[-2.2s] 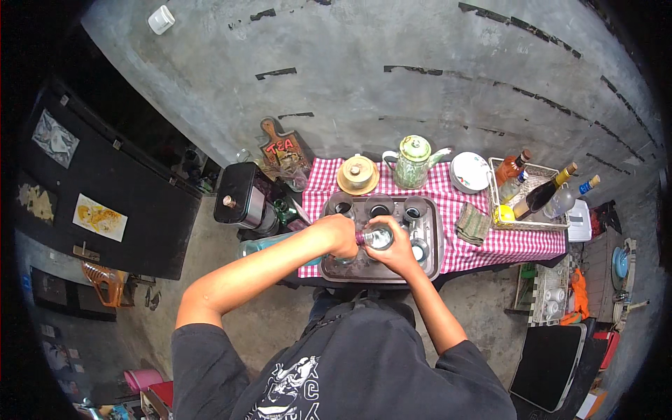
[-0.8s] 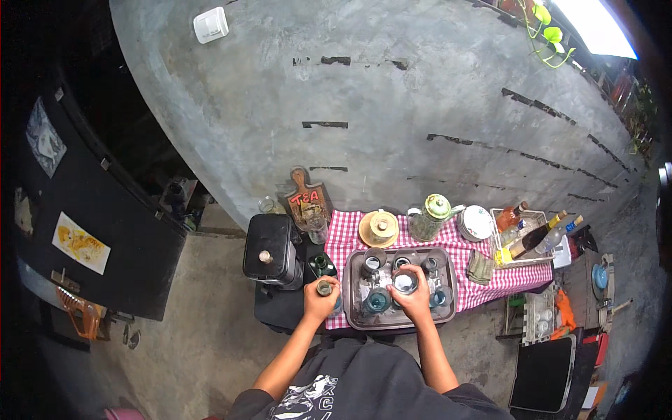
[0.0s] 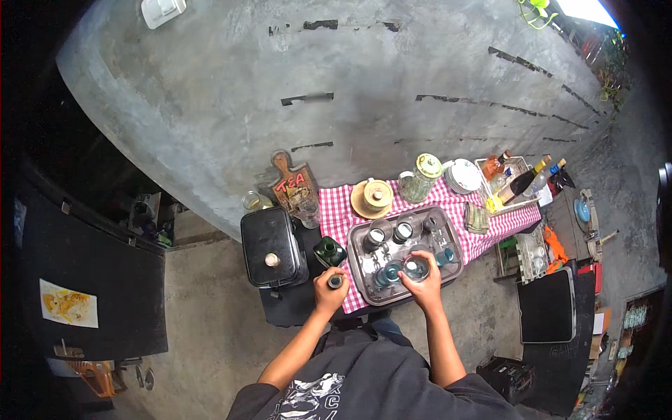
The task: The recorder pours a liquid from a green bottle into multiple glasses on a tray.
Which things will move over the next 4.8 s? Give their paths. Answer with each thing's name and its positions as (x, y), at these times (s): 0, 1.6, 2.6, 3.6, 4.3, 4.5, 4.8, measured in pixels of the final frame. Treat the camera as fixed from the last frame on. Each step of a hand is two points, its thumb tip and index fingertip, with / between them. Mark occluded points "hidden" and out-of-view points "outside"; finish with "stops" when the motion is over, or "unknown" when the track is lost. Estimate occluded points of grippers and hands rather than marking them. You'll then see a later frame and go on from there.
small clear drinking glass: (416, 269) (456, 244) (445, 251) stops
left hand: (345, 276)/(343, 275) (378, 315)/(358, 303) (393, 299)/(370, 291) (393, 294)/(367, 288) unknown
right hand: (398, 273)/(413, 254) (445, 252)/(450, 232) (441, 260)/(441, 242) stops

